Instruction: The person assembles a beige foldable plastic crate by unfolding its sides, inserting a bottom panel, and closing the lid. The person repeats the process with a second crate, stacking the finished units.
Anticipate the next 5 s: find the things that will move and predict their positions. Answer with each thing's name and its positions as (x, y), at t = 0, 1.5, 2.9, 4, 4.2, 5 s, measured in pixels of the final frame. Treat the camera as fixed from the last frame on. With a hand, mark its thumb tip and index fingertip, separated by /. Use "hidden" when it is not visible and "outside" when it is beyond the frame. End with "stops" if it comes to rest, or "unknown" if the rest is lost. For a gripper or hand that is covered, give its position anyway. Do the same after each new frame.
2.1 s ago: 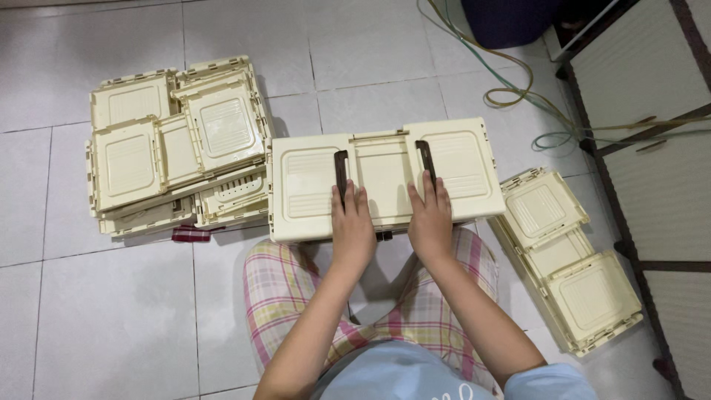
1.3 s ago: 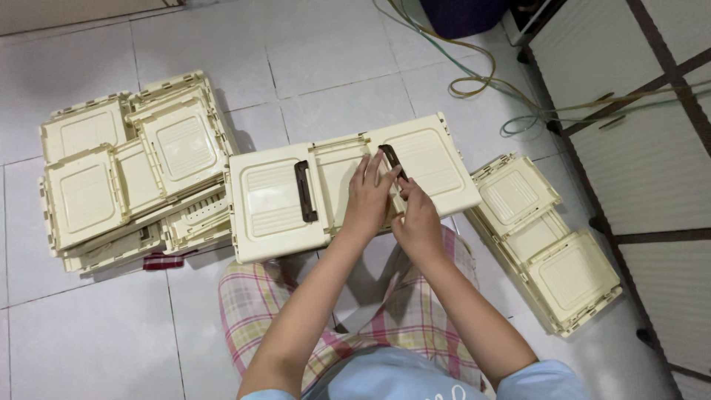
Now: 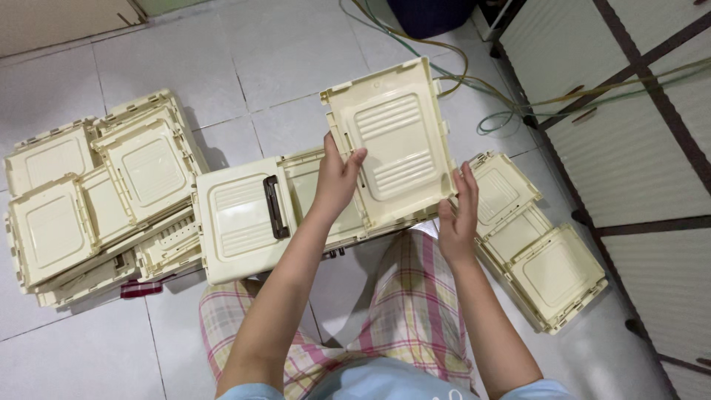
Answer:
folded beige plastic crate: (318, 198) (318, 198) (318, 198) (335, 185) (337, 186) (337, 191)
beige side panel with brown handle: (389, 144) (399, 170) stops
beige side panel with brown handle: (243, 219) (248, 218) (262, 213) stops
left hand: (364, 148)/(342, 130) (218, 253)/(217, 241) (320, 249)/(324, 219) (219, 228)/(225, 219) (227, 228)/(233, 222) (310, 205)/(299, 185)
right hand: (444, 199)/(454, 171) (302, 262)/(284, 237) (351, 234)/(349, 211) (457, 168)/(453, 164) (453, 169)/(449, 163) (456, 162)/(446, 171)

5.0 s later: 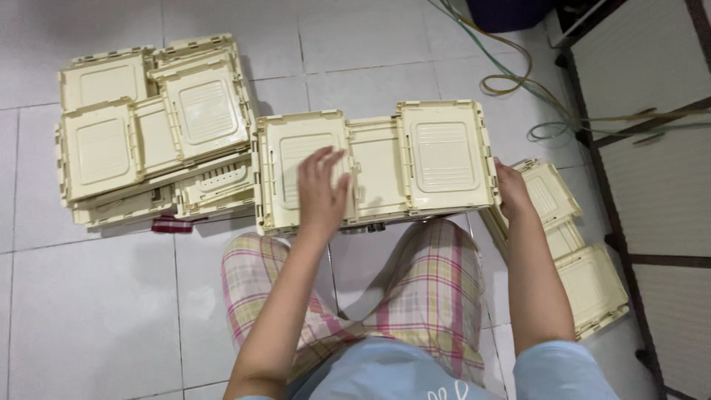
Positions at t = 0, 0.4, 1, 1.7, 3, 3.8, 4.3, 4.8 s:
folded beige plastic crate: (375, 167) (363, 168) (364, 165) (366, 167) (380, 156) (599, 266) (522, 303) (512, 306)
beige side panel with brown handle: (444, 156) (434, 153) (428, 152) (429, 156) (461, 162) (654, 314) (555, 352) (543, 357)
beige side panel with brown handle: (303, 171) (303, 171) (303, 171) (303, 171) (304, 140) (544, 221) (488, 259) (480, 262)
left hand: (347, 175)/(340, 152) (460, 215)/(467, 183) (447, 215)/(466, 183) (273, 162)/(234, 144) (276, 177)/(250, 143) (486, 221)/(495, 171) (453, 245)/(466, 214) (445, 244)/(457, 219)
right hand: (496, 161)/(482, 168) (476, 170)/(467, 168) (478, 171)/(473, 164) (466, 164)/(479, 159) (484, 178)/(507, 176) (648, 348)/(666, 358) (546, 380)/(568, 396) (534, 378)/(561, 396)

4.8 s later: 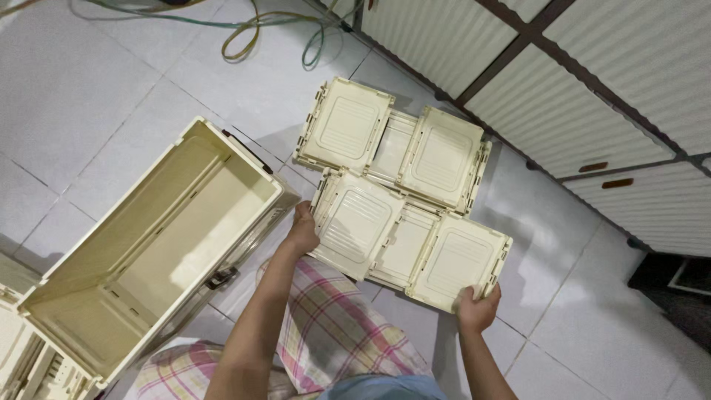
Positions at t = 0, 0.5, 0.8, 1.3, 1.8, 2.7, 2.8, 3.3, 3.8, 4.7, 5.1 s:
folded beige plastic crate: (407, 242) (406, 233) (405, 219) (397, 217) (422, 222) stops
beige side panel with brown handle: (461, 263) (459, 247) (454, 235) (452, 232) (447, 280) stops
beige side panel with brown handle: (355, 223) (358, 218) (360, 202) (353, 199) (333, 226) stops
beige foldable plastic crate: (153, 247) (153, 247) (153, 247) (153, 247) (187, 222) (172, 247) (166, 250) (160, 252) (193, 207) (177, 219) (170, 228)
crate panel with tinted double doors: (214, 281) (214, 281) (214, 281) (214, 281) (238, 258) (227, 270) (224, 274) (213, 273) (266, 215) (253, 198) (257, 204)
left hand: (316, 232)/(308, 199) (335, 216)/(310, 196) (334, 201)/(312, 185) (337, 197)/(326, 169) (218, 281)/(201, 265) (263, 232)/(264, 227) (265, 229)/(265, 226) (227, 250)/(215, 224) (28, 396)/outside (65, 373)/(52, 358) (60, 371)/(50, 357)
right hand: (470, 283)/(500, 277) (470, 265)/(495, 255) (466, 254)/(493, 245) (450, 230)/(480, 219) (271, 212)/(266, 184) (239, 181)/(253, 176) (239, 184)/(252, 182) (232, 190)/(247, 167) outside outside/(97, 385) outside/(86, 398)

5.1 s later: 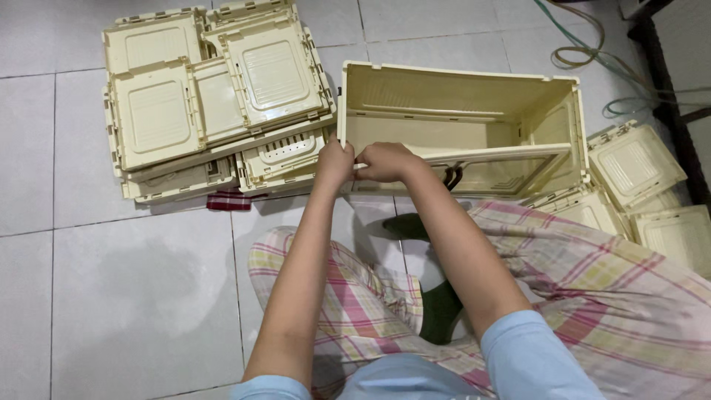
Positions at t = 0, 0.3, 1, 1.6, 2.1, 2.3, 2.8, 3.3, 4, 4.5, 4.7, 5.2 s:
crate panel with tinted double doors: (458, 173) (458, 172) (454, 163) (436, 157) (430, 158) (430, 157) (430, 158) (439, 154) (439, 160) (436, 163) (433, 160) (450, 151)
left hand: (348, 141)/(340, 130) (348, 143)/(343, 133) (353, 152)/(337, 140) (424, 179)/(424, 168) (427, 176)/(422, 171) (427, 170)/(420, 170) (432, 163)/(420, 167) (414, 183)/(412, 181) (410, 210)/(411, 199) (403, 186)/(406, 194) (389, 182)/(395, 186) (403, 160)/(410, 166)
right hand: (353, 181)/(354, 168) (360, 180)/(359, 174) (362, 152)/(360, 127) (444, 172)/(447, 158) (439, 185)/(444, 164) (437, 188)/(442, 176) (431, 193)/(435, 181) (432, 193)/(428, 183) (416, 188)/(418, 188) (419, 186)/(422, 189) (422, 200)/(423, 186) (483, 173)/(481, 162)

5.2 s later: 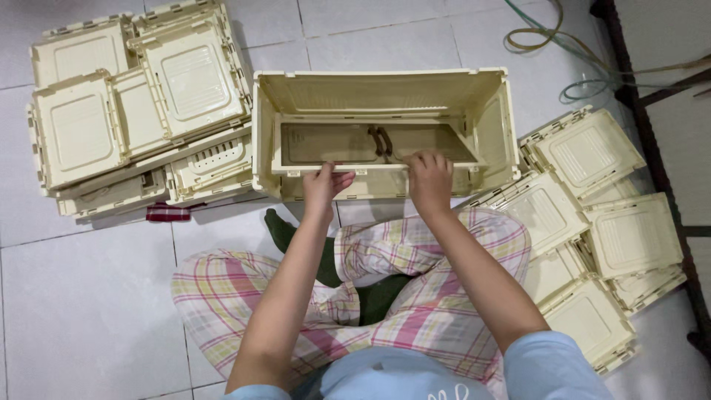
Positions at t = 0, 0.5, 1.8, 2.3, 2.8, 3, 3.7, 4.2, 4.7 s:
beige foldable plastic crate: (380, 133) (380, 133) (371, 131) (359, 140) (357, 142) (362, 150) (360, 151) (380, 140) (378, 142)
crate panel with tinted double doors: (378, 148) (375, 160) (368, 160) stops
long beige ribbed panel: (378, 92) (378, 92) (375, 79) (360, 94) (360, 98) (356, 107) (361, 104) (375, 95) (373, 99)
left hand: (329, 161)/(340, 166) (319, 134)/(328, 139) (445, 89)/(455, 71) (473, 75)/(467, 75) (470, 96)/(465, 93) (463, 122)/(463, 110) (352, 99)/(345, 82) (254, 80)/(254, 73) (257, 77)/(259, 80)
right hand: (409, 170)/(405, 159) (401, 135)/(392, 128) (490, 71)/(494, 68) (479, 79)/(478, 77) (484, 75)/(484, 74) (502, 73)/(503, 70) (396, 120)/(404, 87) (319, 96)/(315, 76) (307, 86)/(304, 88)

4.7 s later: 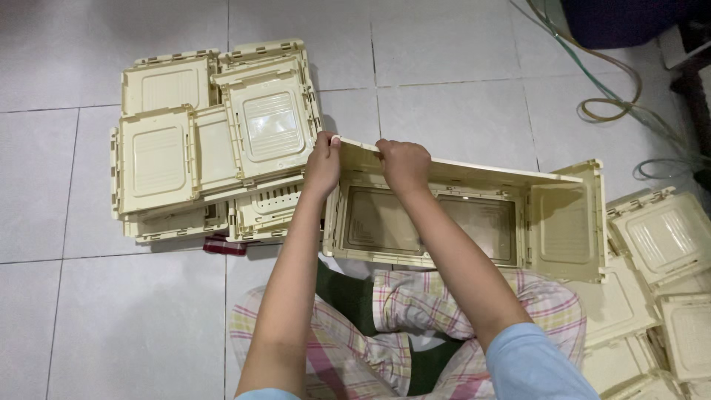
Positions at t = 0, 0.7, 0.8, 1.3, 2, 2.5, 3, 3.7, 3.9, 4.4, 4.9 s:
long beige ribbed panel: (450, 172) (449, 193) (446, 202) (434, 221) (433, 219) (435, 217) (437, 203) (441, 217) (433, 223) (427, 227) (457, 229)
left hand: (335, 138)/(334, 138) (351, 138)/(349, 136) (358, 144)/(354, 135) (335, 190)/(333, 185) (355, 212)/(333, 195) (360, 196)/(349, 194) (349, 186)/(339, 180) (309, 176)/(331, 167) (331, 190)/(325, 173) (342, 209)/(332, 174) (405, 226)/(392, 190)
right hand: (383, 152)/(380, 153) (385, 203)/(376, 196) (384, 216)/(376, 212) (380, 244)/(369, 219) (381, 252)/(369, 218) (400, 260)/(384, 223) (467, 245)/(450, 221) (453, 198)/(462, 194) (441, 194)/(447, 189) (439, 190)/(435, 176) (423, 213)/(427, 191)

